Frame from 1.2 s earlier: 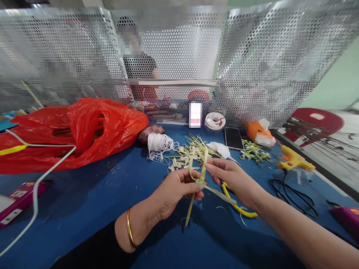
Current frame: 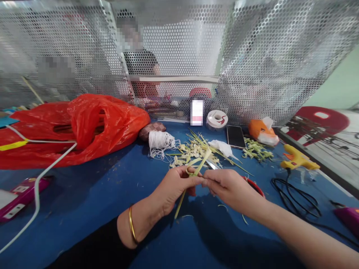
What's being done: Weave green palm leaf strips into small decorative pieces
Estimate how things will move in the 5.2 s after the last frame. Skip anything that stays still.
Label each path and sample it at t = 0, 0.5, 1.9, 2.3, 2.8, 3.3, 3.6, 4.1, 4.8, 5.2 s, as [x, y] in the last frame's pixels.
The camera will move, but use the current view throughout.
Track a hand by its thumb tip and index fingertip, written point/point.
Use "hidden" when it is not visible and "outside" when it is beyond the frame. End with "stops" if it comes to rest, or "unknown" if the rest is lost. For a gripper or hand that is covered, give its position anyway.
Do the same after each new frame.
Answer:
woven green palm leaf piece: [194, 176] [196, 174] [205, 190] [207, 194] [200, 185] [200, 185] [193, 162] [197, 168] [194, 167] [196, 172]
left hand: [208, 178]/[200, 179] [206, 176]/[197, 180] [215, 192]/[207, 208] [219, 205]/[214, 218] [205, 175]/[207, 191] [207, 179]/[204, 188] [197, 165]/[200, 161] [203, 173]/[205, 167] [200, 170]/[202, 165] [204, 168]/[200, 180]
right hand: [203, 181]/[210, 193] [207, 182]/[217, 198] [200, 177]/[207, 187] [200, 179]/[205, 191] [207, 177]/[209, 186] [209, 167]/[205, 171] [245, 163]/[239, 168] [195, 185]/[199, 197] [204, 168]/[206, 173] [211, 176]/[204, 186]

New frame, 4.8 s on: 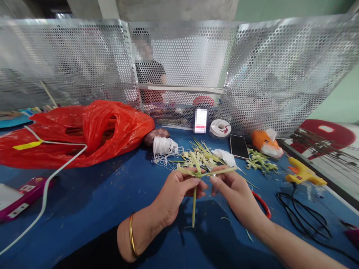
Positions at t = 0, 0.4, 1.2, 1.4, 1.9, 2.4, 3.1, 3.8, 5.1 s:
woven green palm leaf piece: [198, 175] [200, 180] [204, 186] [205, 190] [208, 198] [203, 188] [209, 202] [207, 203] [200, 184]
left hand: [204, 179]/[206, 174] [208, 177]/[204, 189] [207, 183]/[210, 183] [209, 184]/[210, 192] [213, 200]/[210, 204] [208, 184]/[208, 185] [217, 198]/[216, 214] [222, 216]/[219, 228] [204, 185]/[202, 184]
right hand: [208, 177]/[210, 182] [216, 185]/[208, 195] [211, 171]/[209, 183] [208, 177]/[211, 189] [209, 182]/[210, 192] [224, 164]/[222, 157] [203, 184]/[204, 195] [201, 190]/[210, 211] [206, 210]/[206, 219]

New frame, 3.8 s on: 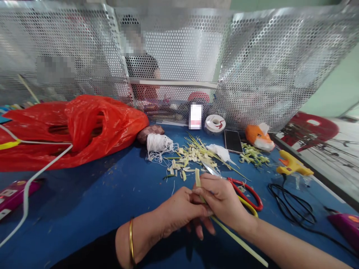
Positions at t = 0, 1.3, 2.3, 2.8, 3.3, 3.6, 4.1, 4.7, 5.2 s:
woven green palm leaf piece: [202, 199] [195, 180] [196, 185] [203, 195] [191, 172] [197, 179] [188, 186] [190, 185] [186, 182]
left hand: [216, 211]/[214, 223] [198, 181]/[197, 180] [200, 178]/[199, 183] [209, 198]/[208, 199] [196, 170]/[196, 167] [203, 182]/[201, 175] [198, 191]/[200, 184] [198, 187]/[196, 187] [193, 182]/[193, 180]
right hand: [195, 186]/[205, 206] [200, 206]/[201, 215] [202, 172]/[200, 177] [205, 170]/[206, 179] [189, 189]/[188, 189] [188, 188]/[185, 189] [188, 200]/[189, 207] [207, 177]/[205, 179] [237, 181]/[206, 183]

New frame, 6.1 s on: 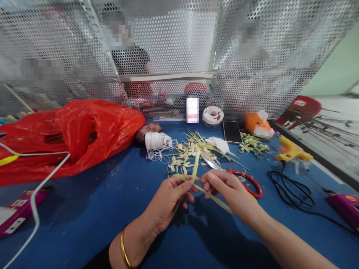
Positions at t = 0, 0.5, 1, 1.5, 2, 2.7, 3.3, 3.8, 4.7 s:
woven green palm leaf piece: [192, 182] [189, 184] [199, 192] [194, 188] [192, 182] [187, 179] [189, 189] [190, 190] [185, 181]
left hand: [198, 182]/[199, 183] [196, 181]/[193, 182] [205, 192]/[204, 197] [199, 184]/[201, 189] [198, 184]/[198, 177] [191, 183]/[189, 182] [198, 184]/[200, 191] [198, 185]/[199, 193] [191, 176]/[193, 178]
right hand: [203, 174]/[204, 187] [195, 199]/[201, 214] [199, 176]/[200, 186] [207, 171]/[202, 176] [188, 195]/[192, 209] [199, 185]/[196, 180] [202, 186]/[201, 198] [201, 185]/[200, 197] [195, 207]/[186, 206]

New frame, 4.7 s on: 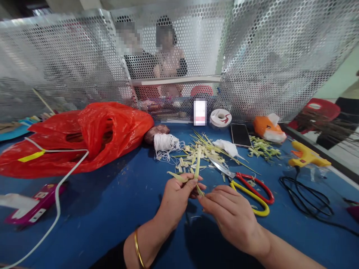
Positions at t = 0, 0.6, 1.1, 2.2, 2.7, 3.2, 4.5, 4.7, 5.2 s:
woven green palm leaf piece: [195, 182] [203, 186] [207, 177] [195, 186] [195, 185] [205, 192] [193, 186] [192, 184] [193, 182]
left hand: [200, 177]/[202, 179] [206, 183]/[213, 176] [190, 167]/[187, 163] [206, 184]/[205, 183] [203, 182]/[204, 186] [214, 193]/[215, 192] [198, 180]/[200, 180] [196, 177]/[197, 177] [195, 177]/[196, 177]
right hand: [206, 208]/[196, 206] [207, 187]/[204, 193] [217, 179]/[212, 181] [216, 185]/[208, 187] [219, 184]/[211, 191] [215, 181]/[209, 182] [201, 221]/[197, 219] [203, 210]/[197, 213] [204, 205]/[202, 209]

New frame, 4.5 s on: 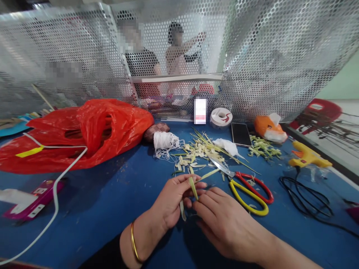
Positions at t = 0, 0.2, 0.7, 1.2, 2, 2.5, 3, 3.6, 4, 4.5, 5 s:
woven green palm leaf piece: [192, 184] [191, 182] [191, 181] [191, 184] [197, 188] [195, 189] [195, 186] [195, 188] [205, 196] [203, 194] [200, 192]
left hand: [197, 179]/[199, 179] [195, 176]/[196, 175] [194, 175]/[195, 175] [195, 178]/[195, 176] [204, 184]/[202, 182] [198, 183]/[200, 183] [194, 179]/[197, 176] [198, 180]/[199, 179] [211, 193]/[214, 197] [211, 193]/[212, 199] [204, 190]/[201, 188]
right hand: [200, 219]/[195, 217] [201, 209]/[196, 211] [202, 203]/[200, 208] [195, 220]/[190, 216] [192, 217]/[186, 219] [211, 183]/[210, 189] [208, 185]/[206, 184] [206, 202]/[198, 206] [215, 189]/[214, 197] [210, 186]/[212, 190] [207, 202]/[202, 203]

